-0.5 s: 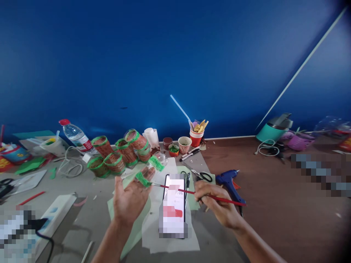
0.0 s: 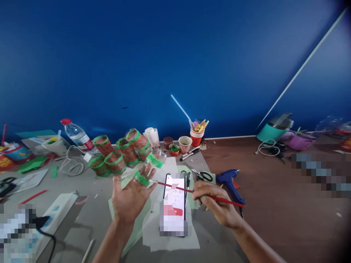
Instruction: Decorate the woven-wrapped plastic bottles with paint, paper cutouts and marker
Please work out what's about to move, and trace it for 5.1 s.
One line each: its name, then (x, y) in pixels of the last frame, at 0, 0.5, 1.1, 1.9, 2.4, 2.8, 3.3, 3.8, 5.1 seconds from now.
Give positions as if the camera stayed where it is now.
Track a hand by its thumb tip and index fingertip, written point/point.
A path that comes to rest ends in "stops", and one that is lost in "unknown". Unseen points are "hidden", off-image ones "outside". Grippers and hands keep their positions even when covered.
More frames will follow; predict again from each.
red paintbrush: (196, 192) (194, 195) (195, 194) (194, 185) (193, 184) (194, 184) (196, 182) (197, 185) (202, 185)
left hand: (121, 175)/(142, 164) (119, 176)/(139, 162) (117, 176)/(137, 162) (118, 177)/(141, 163) (117, 176)/(142, 163) (118, 176)/(143, 163) (123, 175)/(146, 164) (124, 176)/(149, 167) (128, 178)/(151, 166)
right hand: (201, 196)/(193, 200) (199, 199)/(191, 203) (200, 198)/(193, 202) (203, 185)/(196, 185) (199, 184)/(194, 183) (201, 183)/(195, 183) (202, 183)/(196, 182) (202, 185)/(195, 184) (207, 184)/(201, 184)

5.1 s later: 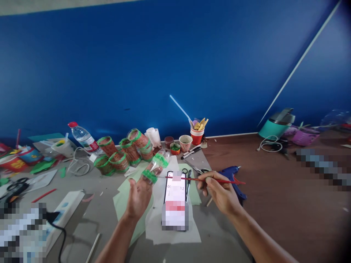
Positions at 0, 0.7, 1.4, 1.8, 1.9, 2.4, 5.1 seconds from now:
red paintbrush: (200, 180) (199, 180) (202, 177) (203, 171) (203, 170) (201, 167) (196, 128)
left hand: (131, 175)/(152, 163) (149, 189)/(157, 171) (153, 193)/(157, 176) (142, 185)/(157, 170) (136, 181)/(156, 167) (133, 177)/(153, 165) unknown
right hand: (206, 178)/(199, 179) (204, 179)/(198, 179) (209, 176)/(203, 177) (213, 172)/(207, 170) (212, 170)/(207, 168) (211, 166)/(207, 166) (189, 130)/(190, 127)

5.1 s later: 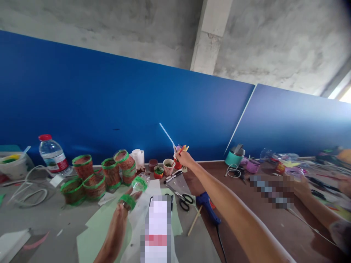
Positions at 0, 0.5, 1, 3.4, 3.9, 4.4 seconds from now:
clear plastic bottle with green bands: hidden (134, 193) (133, 193) (123, 189) stops
red paintbrush: (179, 153) (180, 155) (182, 153) (156, 158) (153, 160) (162, 156)
right hand: (173, 155)/(174, 153) (176, 154)/(176, 152) (178, 151)/(179, 149) (154, 158)/(151, 161) (151, 160)/(149, 163) (158, 157)/(155, 159)

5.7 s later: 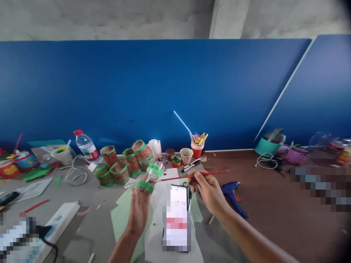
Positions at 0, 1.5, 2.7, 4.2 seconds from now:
red paintbrush: (191, 176) (199, 175) (199, 180) (203, 180)
left hand: (133, 187)/(146, 175) (128, 184)/(148, 176) (126, 184)/(141, 174) (124, 184)/(139, 174)
right hand: (195, 172)/(190, 176) (199, 174)/(194, 177) (197, 177)/(192, 180) (198, 180)/(191, 183)

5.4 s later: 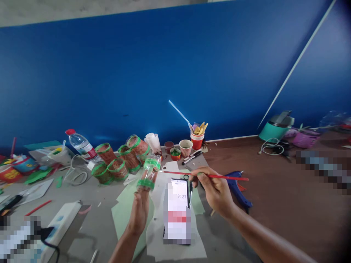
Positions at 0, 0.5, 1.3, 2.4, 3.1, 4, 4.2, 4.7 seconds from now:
red paintbrush: (205, 175) (205, 172) (199, 176) (205, 174) (201, 175) (202, 175) (213, 170) (200, 145)
left hand: (135, 190)/(149, 173) (143, 195)/(152, 177) (147, 197)/(153, 177) (157, 202)/(156, 176) (166, 204)/(159, 177) (169, 203)/(160, 176) (167, 202)/(159, 177) (161, 195)/(156, 175)
right hand: (199, 174)/(192, 177) (201, 171)/(194, 173) (200, 173)/(193, 177) (202, 172)/(194, 176) (202, 172)/(194, 176) (201, 172)/(194, 177) (208, 167)/(201, 170) (193, 144)/(190, 147)

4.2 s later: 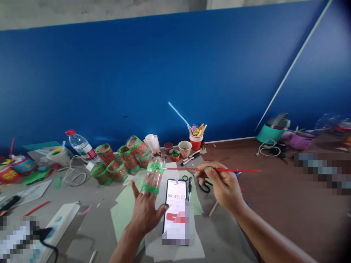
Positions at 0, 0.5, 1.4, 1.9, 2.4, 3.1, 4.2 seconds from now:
red paintbrush: (211, 170) (199, 146) (166, 140) (190, 145) (192, 168) (196, 166) (196, 168)
left hand: (166, 202)/(158, 177) (160, 196)/(155, 175) (154, 192)/(156, 194) (152, 190)/(153, 197) (156, 194)/(156, 184) (153, 198)/(154, 179) (141, 195)/(146, 180)
right hand: (206, 168)/(199, 170) (192, 145)/(188, 148) (162, 141)/(162, 145) (189, 140)/(187, 145) (192, 164)/(189, 170) (198, 163)/(194, 169) (197, 164)/(193, 171)

